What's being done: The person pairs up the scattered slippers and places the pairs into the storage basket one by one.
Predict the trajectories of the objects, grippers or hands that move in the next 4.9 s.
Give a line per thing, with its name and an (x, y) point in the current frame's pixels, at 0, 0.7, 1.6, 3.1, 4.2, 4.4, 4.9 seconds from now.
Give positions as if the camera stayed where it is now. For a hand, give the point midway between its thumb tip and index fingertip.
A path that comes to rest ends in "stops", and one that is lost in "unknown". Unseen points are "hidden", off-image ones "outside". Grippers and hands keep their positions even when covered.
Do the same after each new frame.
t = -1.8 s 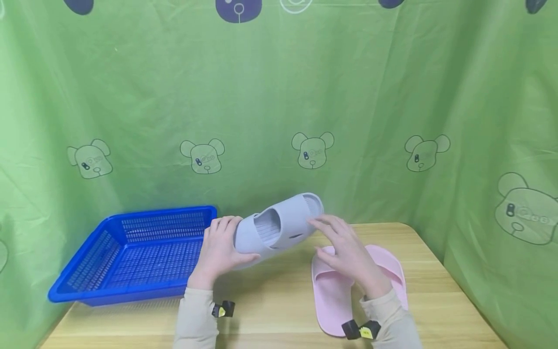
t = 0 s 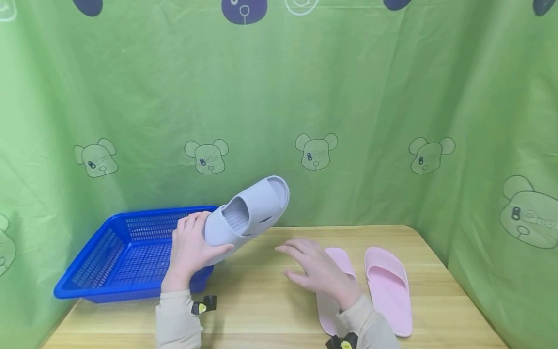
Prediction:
nested pair of gray slippers: (232, 220) (219, 219) (199, 218) (164, 221) (148, 224) (144, 225) (141, 228)
left hand: (237, 229) (225, 229) (206, 228) (169, 231) (151, 232) (146, 232) (142, 236)
right hand: (294, 259) (281, 271) (271, 283) (247, 306) unknown

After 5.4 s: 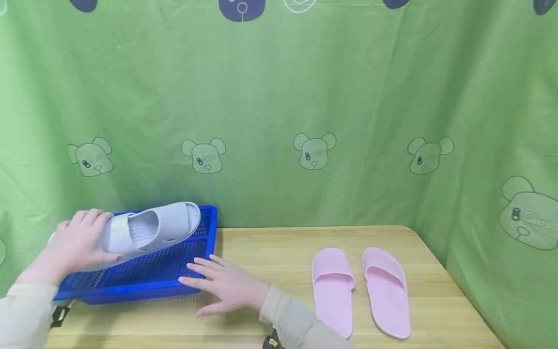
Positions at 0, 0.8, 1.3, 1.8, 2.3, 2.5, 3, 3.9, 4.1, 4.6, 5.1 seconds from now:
nested pair of gray slippers: (133, 234) (139, 238) (144, 240) (147, 240) (148, 237) (149, 237) (150, 236) (152, 235) stops
left hand: (135, 236) (147, 235) (152, 237) (156, 236) (154, 232) (153, 232) (152, 231) (153, 230) (154, 229) (157, 232) (159, 233)

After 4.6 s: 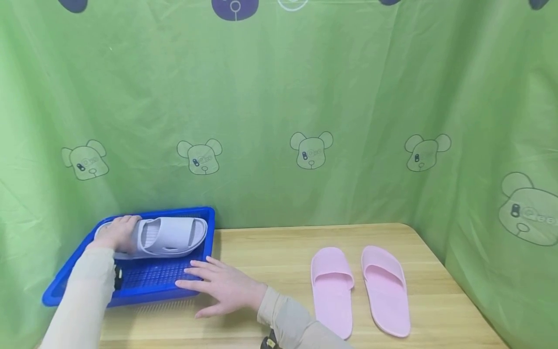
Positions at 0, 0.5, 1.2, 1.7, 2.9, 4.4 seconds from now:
left hand: (154, 234) (156, 236) (153, 236) (151, 233) (150, 203) (161, 212)

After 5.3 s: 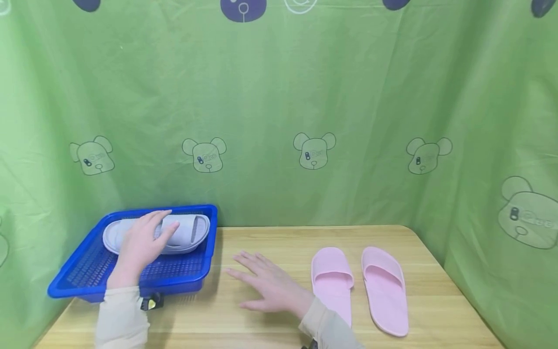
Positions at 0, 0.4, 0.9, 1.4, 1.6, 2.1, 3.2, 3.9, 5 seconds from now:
left hand: (190, 217) (203, 220) (215, 224) (233, 229) (240, 230) (251, 233) (281, 253) (296, 258) (321, 254)

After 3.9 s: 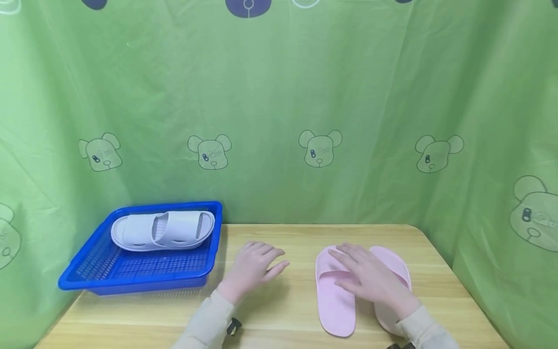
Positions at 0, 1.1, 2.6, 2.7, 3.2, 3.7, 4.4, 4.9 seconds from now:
left hand: (299, 257) (326, 253) (344, 247) (344, 248) (352, 255) (353, 263) stops
right hand: (347, 264) (373, 251) (388, 253) stops

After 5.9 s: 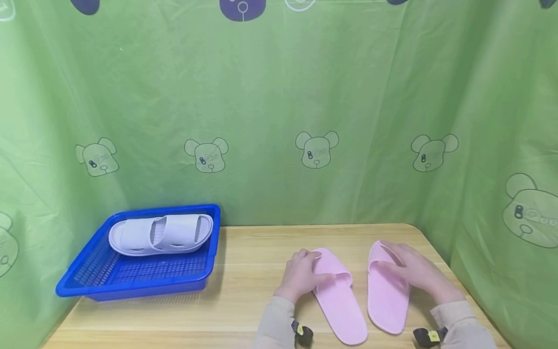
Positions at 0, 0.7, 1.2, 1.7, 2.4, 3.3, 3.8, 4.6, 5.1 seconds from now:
pink slipper: (338, 295) (338, 294) (338, 294) (337, 293) (334, 285) (329, 274) (325, 267) (325, 263) (325, 261)
pink slipper: (388, 287) (388, 283) (387, 281) (386, 280) (386, 272) (386, 265) (385, 262) (384, 257) (381, 256)
left hand: (340, 263) (337, 264) (336, 265) (335, 263) (331, 257) (325, 251) (321, 247) stops
right hand: (392, 249) (395, 247) (396, 246) (398, 245) (404, 240) (410, 236) (410, 234) stops

